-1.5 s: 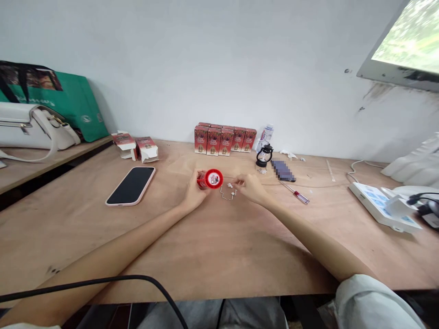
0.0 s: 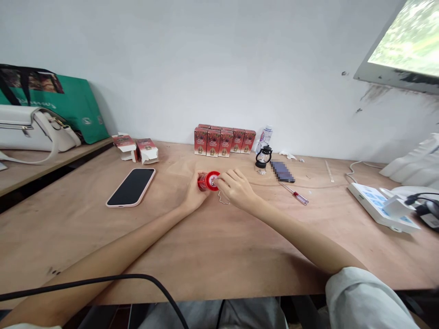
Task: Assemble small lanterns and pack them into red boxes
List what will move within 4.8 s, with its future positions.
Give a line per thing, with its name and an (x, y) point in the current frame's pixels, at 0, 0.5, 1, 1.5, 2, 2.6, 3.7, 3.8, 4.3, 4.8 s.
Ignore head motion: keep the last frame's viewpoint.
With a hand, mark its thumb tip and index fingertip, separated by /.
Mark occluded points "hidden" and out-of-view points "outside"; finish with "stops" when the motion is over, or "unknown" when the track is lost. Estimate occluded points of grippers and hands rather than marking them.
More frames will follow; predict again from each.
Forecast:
white battery cover: (229, 186) (229, 186) (229, 186) (231, 186) (228, 168) (218, 177) (218, 184) (218, 184) (215, 183) (216, 190)
right hand: (219, 182)/(217, 186) (215, 187)/(210, 184) (239, 177)/(234, 175) (235, 187)/(229, 185) (229, 165)/(226, 165) (221, 176)/(219, 175) (217, 179)/(216, 184) (217, 180)/(217, 184) (215, 182)/(217, 179) (212, 191)/(214, 183)

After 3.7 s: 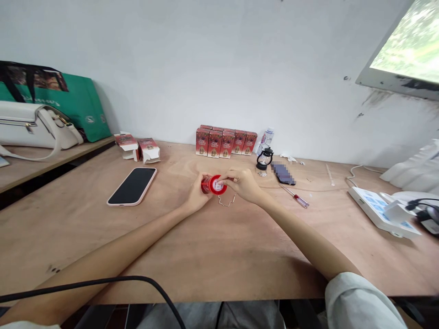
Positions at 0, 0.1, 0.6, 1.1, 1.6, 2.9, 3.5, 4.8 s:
white battery cover: (219, 185) (219, 184) (216, 184) (217, 190) (214, 184) (213, 183) (212, 180) (211, 178)
left hand: (217, 192)/(211, 179) (217, 192)/(212, 180) (218, 192)/(210, 179) (217, 194)/(212, 181) (219, 192)/(209, 178) (217, 192)/(208, 178) (216, 191)/(205, 176) (213, 190)/(203, 175)
right hand: (218, 180)/(218, 185) (218, 181)/(218, 185) (217, 182)/(218, 180) (213, 192)/(215, 184) (215, 185)/(214, 181) (220, 182)/(218, 186) (221, 178)/(218, 182) (239, 193)/(240, 193)

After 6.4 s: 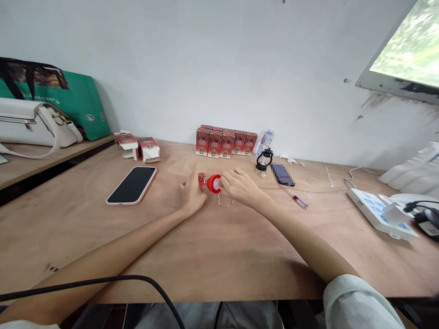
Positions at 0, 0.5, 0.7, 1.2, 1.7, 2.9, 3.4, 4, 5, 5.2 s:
small red lantern: (210, 183) (210, 184) (210, 184) (210, 184) (218, 192) (208, 174) (209, 175) (218, 186) stops
thin wire lantern handle: (225, 202) (225, 202) (225, 202) (225, 202) (225, 202) hidden (226, 180) (238, 172) stops
left hand: (202, 191)/(204, 177) (200, 193)/(205, 177) (200, 193)/(205, 178) (202, 191)/(206, 177) (208, 187)/(217, 180) (209, 176)/(207, 170) (210, 177)/(209, 172) (215, 189)/(218, 186) (214, 190)/(217, 191) (213, 191)/(216, 193)
right hand: (222, 182)/(224, 185) (222, 184)/(223, 186) (221, 185)/(222, 187) (217, 187)/(222, 185) (218, 188)/(217, 183) (223, 205)/(221, 205) (235, 178)/(233, 176) (241, 161)/(243, 165) (236, 166)/(238, 169) (237, 166)/(238, 169)

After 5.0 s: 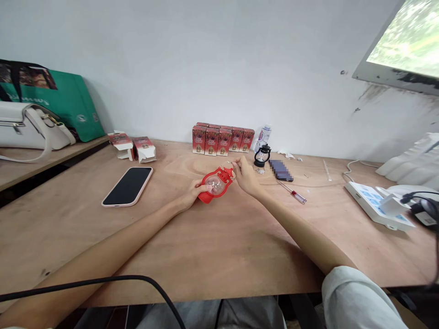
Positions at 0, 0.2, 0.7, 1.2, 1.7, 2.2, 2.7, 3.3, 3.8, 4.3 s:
right hand: (233, 163)/(235, 166) (233, 163)/(234, 166) (232, 165)/(232, 167) (234, 163)/(234, 166) (235, 163)/(233, 167) (236, 167)/(228, 163) (228, 166)/(231, 173) (226, 164)/(231, 171) (230, 164)/(232, 174) (224, 166)/(229, 172)

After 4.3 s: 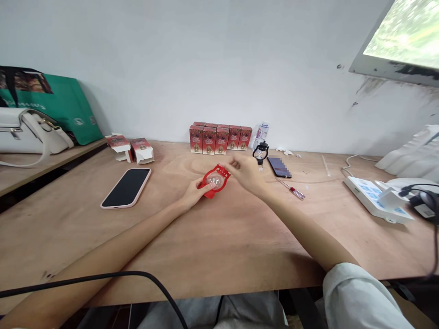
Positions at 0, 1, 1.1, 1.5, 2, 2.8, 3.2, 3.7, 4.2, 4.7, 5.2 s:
small red lantern: (215, 180) (239, 172) (239, 173) (240, 174) stops
red cardboard lantern box: (142, 151) (142, 151) (142, 151) (138, 146) (179, 150) (206, 174) (204, 175) (212, 173) (223, 162) stops
left hand: (217, 184)/(217, 180) (189, 170)/(189, 160) (170, 159)/(168, 144) (150, 153)/(148, 147) (173, 125)/(172, 117) (216, 163)/(212, 153) (206, 167)/(205, 163) (206, 162)/(202, 164) (226, 175)/(230, 149) (220, 178)/(228, 155) (221, 183)/(229, 161)
right hand: (222, 164)/(227, 170) (237, 171)/(242, 161) (238, 174)/(243, 163) (236, 168)/(242, 156) (227, 163)/(222, 153) (214, 182)/(224, 176) (215, 180)/(220, 177) (221, 174)/(227, 178) (231, 158)/(231, 155) (229, 158)/(228, 154) (232, 162)/(228, 152)

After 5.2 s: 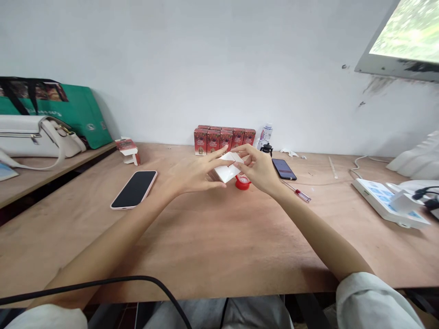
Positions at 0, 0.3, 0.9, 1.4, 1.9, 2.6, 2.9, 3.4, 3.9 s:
red cardboard lantern box: (227, 166) (224, 164) (224, 165) (226, 166) (226, 167) (229, 165) (227, 164) (226, 162) (219, 150)
left hand: (225, 185)/(232, 163) (227, 178)/(230, 161) (221, 179)/(226, 169) (223, 176)/(223, 169) (223, 178)/(222, 174) (226, 177)/(230, 166) (228, 175)/(231, 155) (229, 176)/(232, 157) (222, 171)/(219, 151)
right hand: (235, 164)/(232, 154) (235, 164)/(229, 153) (235, 167)/(238, 159) (231, 168)/(240, 158) (228, 171)/(237, 153) (230, 165)/(232, 154) (229, 167)/(230, 155) (228, 166)/(238, 160) (240, 145)/(242, 136)

